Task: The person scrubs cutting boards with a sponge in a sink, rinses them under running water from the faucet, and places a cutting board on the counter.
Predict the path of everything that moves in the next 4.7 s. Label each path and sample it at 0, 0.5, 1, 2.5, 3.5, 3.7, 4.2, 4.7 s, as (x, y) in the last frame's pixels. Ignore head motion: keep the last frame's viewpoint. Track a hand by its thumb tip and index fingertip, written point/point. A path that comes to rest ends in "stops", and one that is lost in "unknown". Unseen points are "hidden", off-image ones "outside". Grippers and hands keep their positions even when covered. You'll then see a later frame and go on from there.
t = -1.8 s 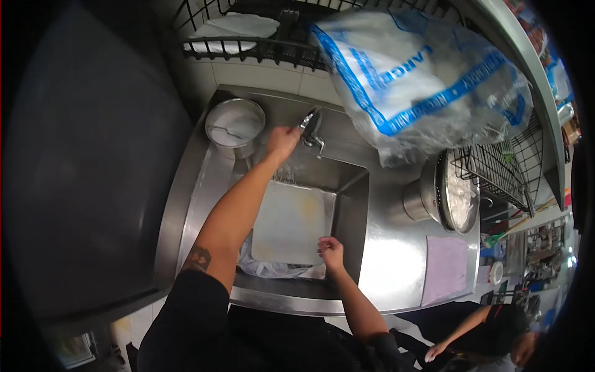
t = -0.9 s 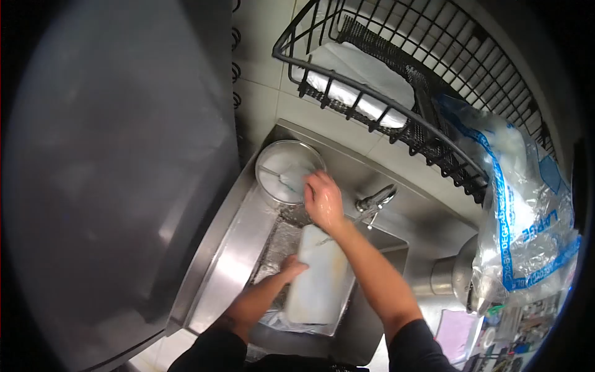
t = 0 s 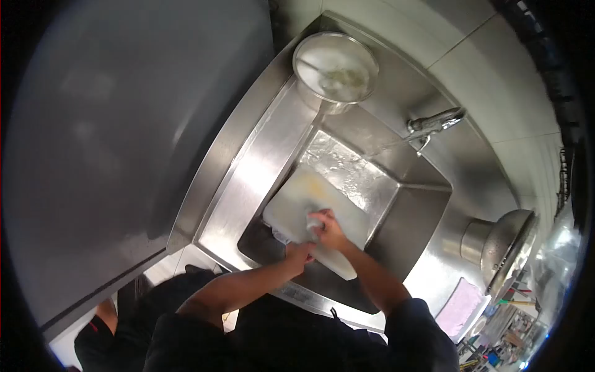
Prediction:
green sponge: (314, 222) (308, 183) (313, 173) (367, 210) (320, 227) (313, 148) (341, 75) (290, 192)
right hand: (321, 230)/(314, 217) (308, 189)/(307, 185) (309, 183)/(314, 176) (364, 209)/(369, 211) (315, 228)/(319, 230) (300, 148)/(308, 153) (348, 83)/(342, 69) (294, 200)/(285, 199)

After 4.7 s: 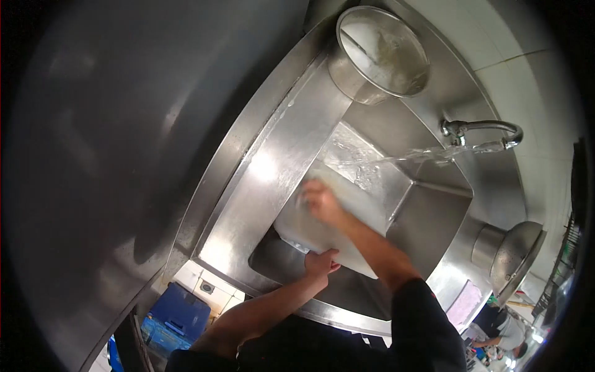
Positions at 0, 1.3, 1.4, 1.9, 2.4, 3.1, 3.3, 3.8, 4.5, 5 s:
white and yellow cutting board: (333, 218) (338, 218) (338, 218) (340, 217) (339, 217) (336, 215) (341, 214) (388, 225) (400, 190) (396, 211)
green sponge: (308, 192) (354, 240) (328, 228) (361, 251) (380, 213) (334, 222) (326, 193) (369, 184) (418, 197) (411, 197)
left hand: (337, 251)/(331, 251) (335, 246)/(333, 246) (333, 244)/(332, 246) (327, 244)/(327, 249) (329, 242)/(330, 247) (327, 243)/(329, 246) (336, 243)/(337, 248) (374, 231)/(374, 225) (401, 229)/(399, 201) (396, 206)/(386, 188)
right hand: (312, 201)/(301, 201) (348, 243)/(349, 234) (335, 238)/(334, 228) (356, 256)/(355, 253) (375, 217)/(379, 211) (326, 225)/(331, 219) (317, 194)/(327, 191) (357, 206)/(364, 180) (414, 197)/(416, 185) (412, 188)/(412, 184)

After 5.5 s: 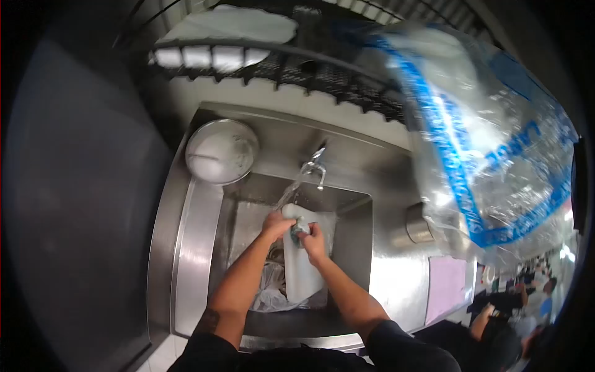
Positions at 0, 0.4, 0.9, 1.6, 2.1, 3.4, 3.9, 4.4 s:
white and yellow cutting board: (305, 253) (316, 258) (291, 238) (281, 251) (282, 246) (278, 247) (258, 260) (245, 267)
green sponge: (299, 231) (332, 245) (333, 241) (273, 212) (281, 204) (288, 195) (272, 223) hidden
left hand: (293, 226)/(282, 223) (312, 231)/(311, 220) (296, 228)/(293, 212) (274, 228)/(267, 213) (276, 215)/(278, 208) (271, 231)/(265, 225) (246, 263)/(244, 251) (240, 280)/(236, 267)
right hand: (298, 232)/(304, 228) (326, 247)/(333, 246) (334, 241)/(342, 232) (277, 200)/(276, 199) (284, 198)/(287, 199) (274, 208)/(276, 202) (267, 218)/(272, 215) (255, 236)/(259, 232)

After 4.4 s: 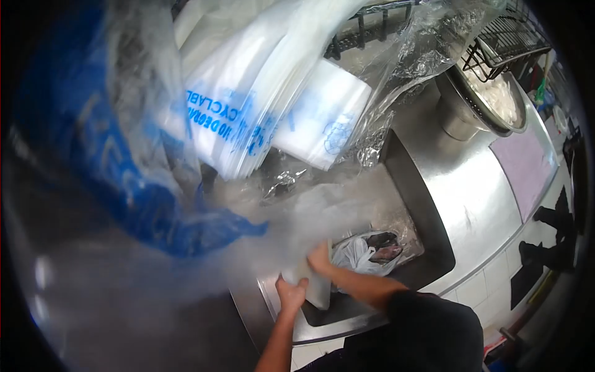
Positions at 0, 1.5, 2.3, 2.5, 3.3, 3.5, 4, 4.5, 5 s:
white and yellow cutting board: (307, 265) (317, 240) (317, 217) (316, 214) (321, 215) (314, 224) (308, 229) stops
green sponge: hidden (316, 222) (308, 219) (309, 211) (322, 218) (314, 252) (294, 246) (293, 270) (326, 286)
left hand: (307, 279)/(300, 269) (308, 241)/(302, 224) (313, 193)/(301, 184) (308, 189)/(300, 185) (307, 189)/(306, 194) (297, 193)/(295, 197) (290, 195)/(290, 201) (296, 194)/(292, 194) (301, 191)/(290, 188)
right hand: (311, 231)/(313, 226) (320, 216)/(319, 213) (314, 215)/(317, 206) (314, 211)/(317, 203) (327, 220)/(330, 212) (320, 254)/(322, 247) (306, 236)/(306, 233) (300, 270)/(298, 267) (332, 294)/(327, 289)

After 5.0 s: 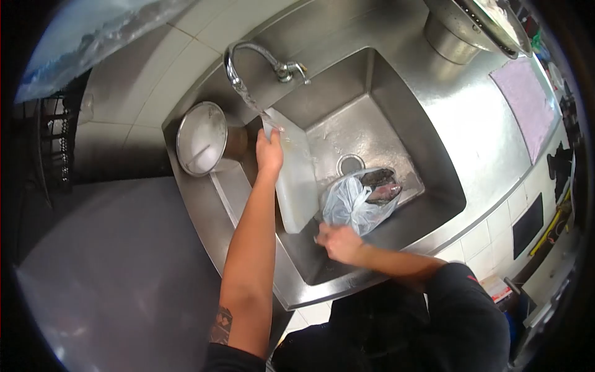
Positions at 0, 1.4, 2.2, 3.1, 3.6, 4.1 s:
white and yellow cutting board: (292, 171) (291, 166) (297, 166) (304, 182) stops
green sponge: (321, 235) (301, 148) (296, 148) (203, 133) stops
left hand: (273, 127)/(262, 126) (270, 136)/(266, 135) (290, 130)/(280, 131) (293, 146)/(282, 139) (286, 140)/(275, 138) (287, 139)/(277, 135)
right hand: (327, 245)/(320, 240) (299, 152)/(301, 150) (294, 150)/(298, 145) (255, 116)/(250, 116) (278, 112)/(272, 115) (277, 112)/(268, 118)

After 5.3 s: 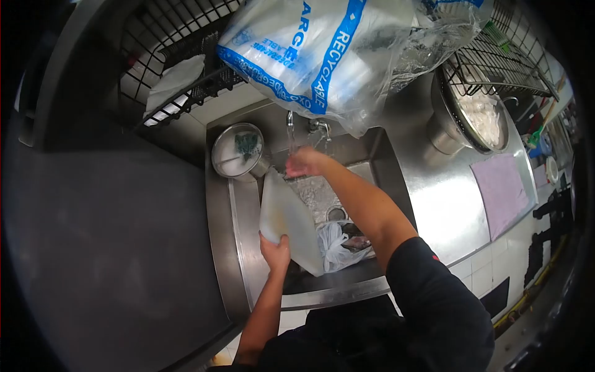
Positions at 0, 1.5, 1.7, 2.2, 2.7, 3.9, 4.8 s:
white and yellow cutting board: (290, 223) (307, 215) (309, 218) (321, 233) (317, 236) (318, 230) (318, 230)
green sponge: (245, 143) (245, 143) (245, 143) (245, 143) (235, 139) (305, 258) (314, 247)
left hand: (283, 235)/(271, 226) (329, 230)/(324, 226) (277, 239)/(288, 241) (308, 262)/(307, 261) (305, 263)/(305, 262) (299, 261)/(303, 262) (295, 264)/(304, 263)
right hand: (292, 153)/(287, 160) (357, 220)/(354, 209) (360, 228)/(356, 218) (255, 172)/(253, 169) (243, 149)/(239, 134) (312, 254)/(306, 249) (316, 250)/(313, 246)

